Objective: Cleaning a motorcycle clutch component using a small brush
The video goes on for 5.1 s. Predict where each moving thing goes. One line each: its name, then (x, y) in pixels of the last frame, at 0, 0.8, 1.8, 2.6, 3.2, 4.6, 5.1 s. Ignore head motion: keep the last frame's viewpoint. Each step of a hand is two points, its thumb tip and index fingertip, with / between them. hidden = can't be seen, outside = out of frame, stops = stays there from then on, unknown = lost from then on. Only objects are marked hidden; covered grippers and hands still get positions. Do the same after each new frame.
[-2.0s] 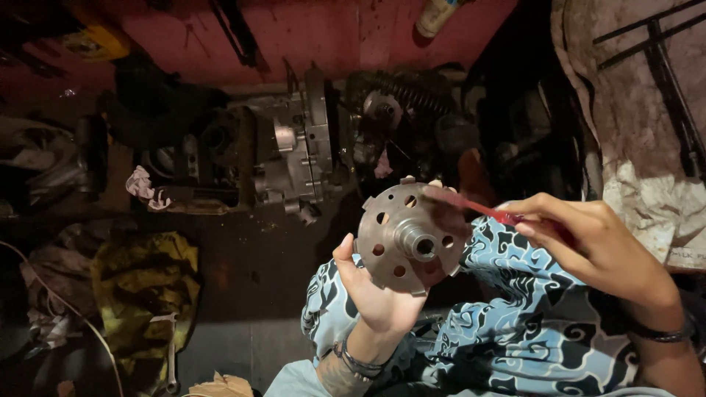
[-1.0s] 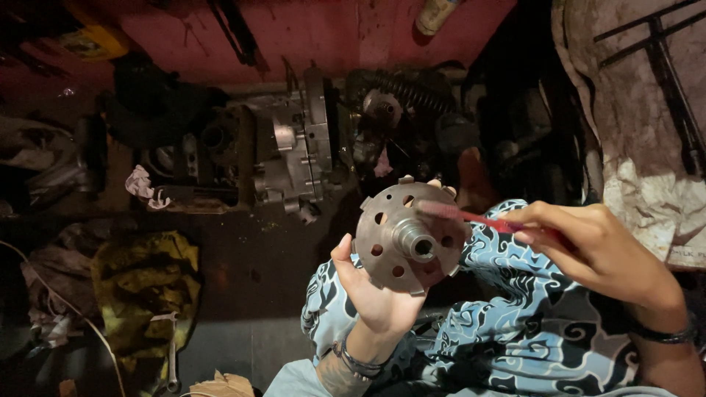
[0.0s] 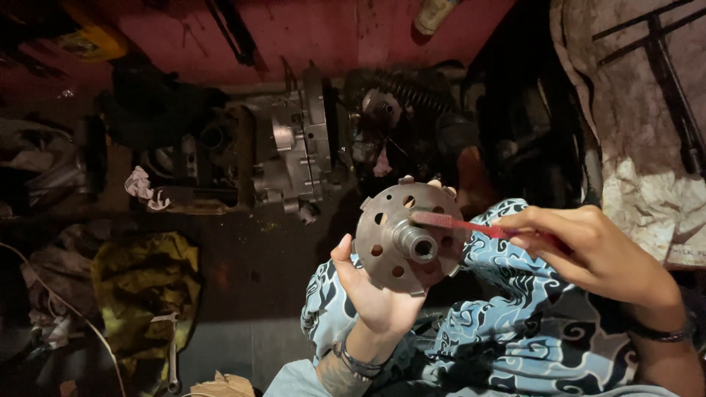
red toothbrush: (491, 232) (495, 223) (491, 229) (495, 222) (495, 227) (500, 215) (499, 219)
left hand: (350, 237)/(408, 201) (353, 238)/(407, 195) (350, 238)/(405, 204) (354, 235)/(416, 187) (354, 239)/(411, 195) (353, 239)/(402, 213) (354, 237)/(420, 189)
right hand: (524, 251)/(502, 224) (527, 242)/(503, 219) (523, 247)/(503, 228) (530, 243)/(505, 220) (527, 244)/(506, 226) (530, 237)/(507, 211) (529, 239)/(506, 216)

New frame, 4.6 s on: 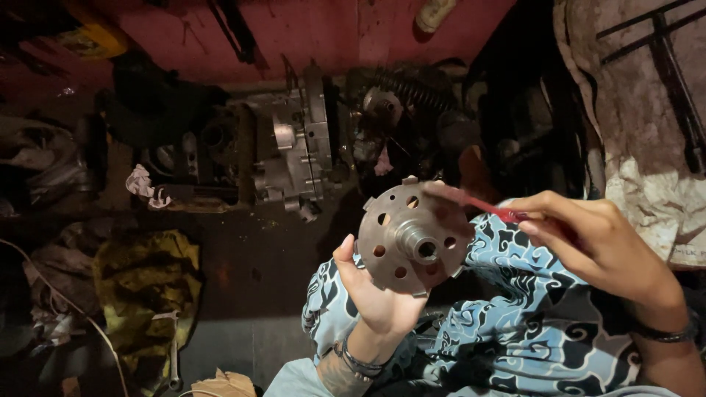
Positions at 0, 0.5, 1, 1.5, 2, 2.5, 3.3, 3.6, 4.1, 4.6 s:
round perforated metal clutch plate: (413, 239) (413, 239) (389, 225) (391, 227) (398, 228) (433, 237) (447, 247) (447, 251) (436, 243) (405, 232)
red toothbrush: (500, 213) (499, 217) (495, 249) (495, 247) (499, 221) (487, 213) (505, 207) (505, 202) (502, 199) (497, 215)
left hand: (352, 237)/(401, 211) (353, 235)/(420, 186) (334, 230)/(378, 178) (338, 231)/(380, 177) (341, 230)/(387, 178) (382, 224)/(433, 189) (402, 230)/(450, 221) (402, 231)/(448, 217) (383, 230)/(429, 212) (353, 230)/(408, 179)
right hand: (530, 235)/(507, 208) (530, 237)/(506, 214) (525, 271)/(501, 248) (519, 263)/(499, 243) (533, 242)/(514, 216) (520, 234)/(490, 205) (521, 219)/(502, 195) (532, 217)/(511, 190) (531, 215)/(513, 190) (529, 232)/(512, 212)

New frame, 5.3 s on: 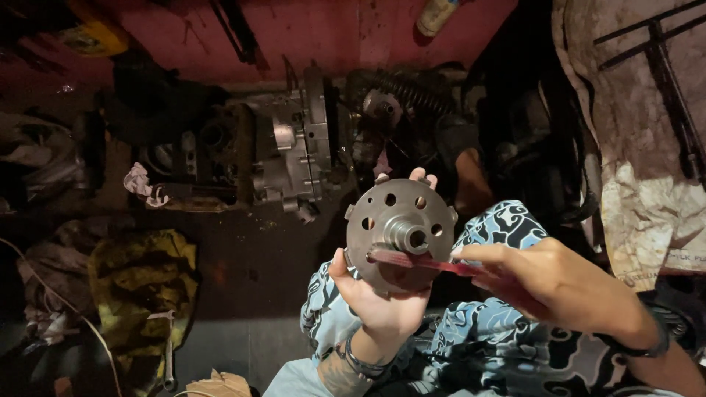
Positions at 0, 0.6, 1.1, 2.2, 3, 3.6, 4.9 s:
round perforated metal clutch plate: (400, 235) (397, 235) (394, 234) (399, 235) (419, 241) (414, 240) (413, 240)
red toothbrush: (458, 269) (494, 276) (507, 243) (498, 260) (495, 221) (494, 235) (504, 223)
left hand: (342, 247)/(387, 178) (343, 239)/(387, 177) (340, 238)/(385, 177) (343, 236)/(391, 175) (364, 234)/(429, 179) (356, 236)/(412, 177) (352, 240)/(406, 202)
right hand: (488, 290)/(464, 254) (515, 295)/(476, 267) (536, 268)/(505, 237) (539, 290)/(497, 253) (523, 257)/(501, 213) (524, 267)/(492, 229) (533, 259)/(507, 214)

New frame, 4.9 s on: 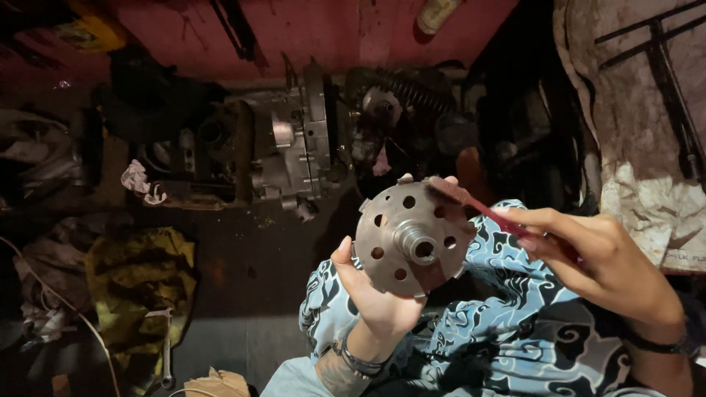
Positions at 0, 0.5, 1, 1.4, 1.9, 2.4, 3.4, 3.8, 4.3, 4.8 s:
red toothbrush: (502, 222) (493, 245) (496, 228) (495, 239) (497, 227) (496, 232) (496, 227) (496, 226) (496, 228) (492, 241)
left hand: (350, 239)/(404, 201) (353, 236)/(409, 177) (353, 237)/(412, 179) (352, 236)/(409, 180) (356, 236)/(410, 180) (353, 236)/(410, 179) (352, 235)/(409, 178) (353, 235)/(410, 180) (353, 235)/(413, 180) (350, 237)/(405, 177)
right hand: (531, 257)/(505, 213) (522, 272)/(493, 241) (529, 263)/(500, 220) (525, 274)/(493, 230) (538, 266)/(501, 218) (527, 262)/(497, 224) (533, 264)/(500, 219) (529, 262)/(501, 219) (533, 264)/(498, 219) (521, 271)/(492, 232)

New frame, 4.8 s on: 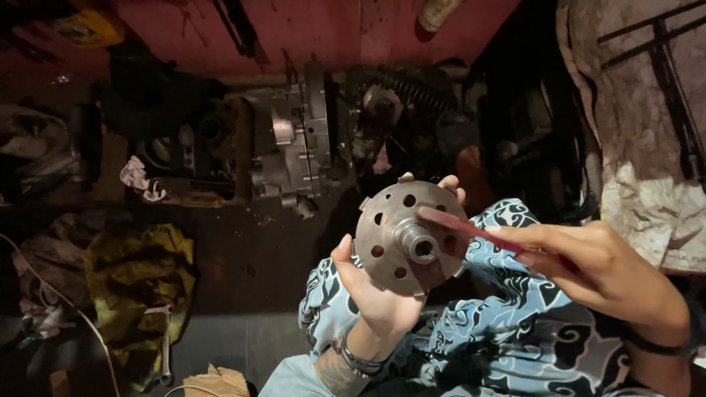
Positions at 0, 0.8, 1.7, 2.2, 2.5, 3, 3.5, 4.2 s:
round perforated metal clutch plate: (410, 237) (408, 235) (398, 234) (397, 230) (397, 232) (402, 233) (393, 231) (398, 233)
red toothbrush: (496, 240) (500, 224) (497, 249) (499, 276) (497, 269) (503, 234) (501, 269) (497, 270)
left hand: (352, 234)/(409, 174) (354, 232)/(407, 175) (343, 232)/(398, 175) (342, 229)/(398, 172) (344, 230)/(400, 174) (348, 231)/(405, 175) (337, 233)/(393, 172) (342, 229)/(396, 171)
right hand: (525, 271)/(496, 231) (539, 261)/(503, 215) (534, 279)/(493, 241) (514, 293)/(472, 266) (515, 290)/(472, 258) (525, 264)/(496, 222) (532, 289)/(488, 260) (520, 286)/(473, 257)

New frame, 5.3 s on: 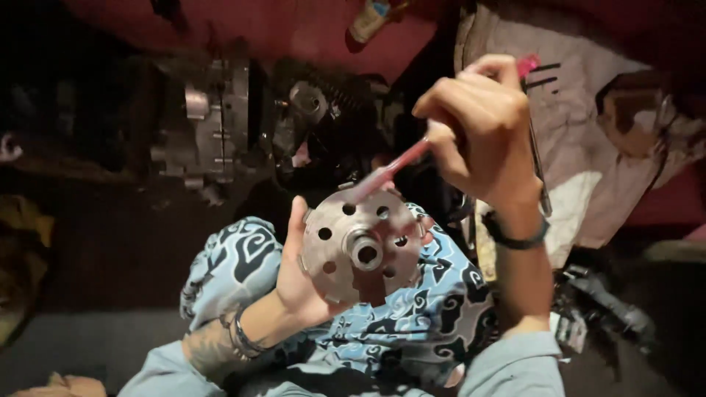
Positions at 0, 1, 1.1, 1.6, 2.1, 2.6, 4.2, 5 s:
round perforated metal clutch plate: (362, 245) (356, 249) (361, 255) (364, 244) (359, 246) (359, 248) (345, 242) (344, 233)
red toothbrush: (428, 143) (383, 175) (387, 171) (400, 151) (390, 178) (402, 166) (595, 281) hidden
left hand: (303, 193)/(390, 183) (297, 220)/(359, 206) (304, 227)/(363, 212) (307, 215)/(369, 203) (307, 219)/(361, 209) (312, 216)/(370, 200) (293, 201)/(366, 186) (297, 193)/(365, 180)
right hand: (431, 124)/(422, 121) (366, 166)/(359, 152) (373, 158)/(364, 148) (396, 133)/(383, 124) (366, 161)/(362, 159) (384, 149)/(382, 138) (580, 215)/(579, 208) (564, 230)/(569, 224)

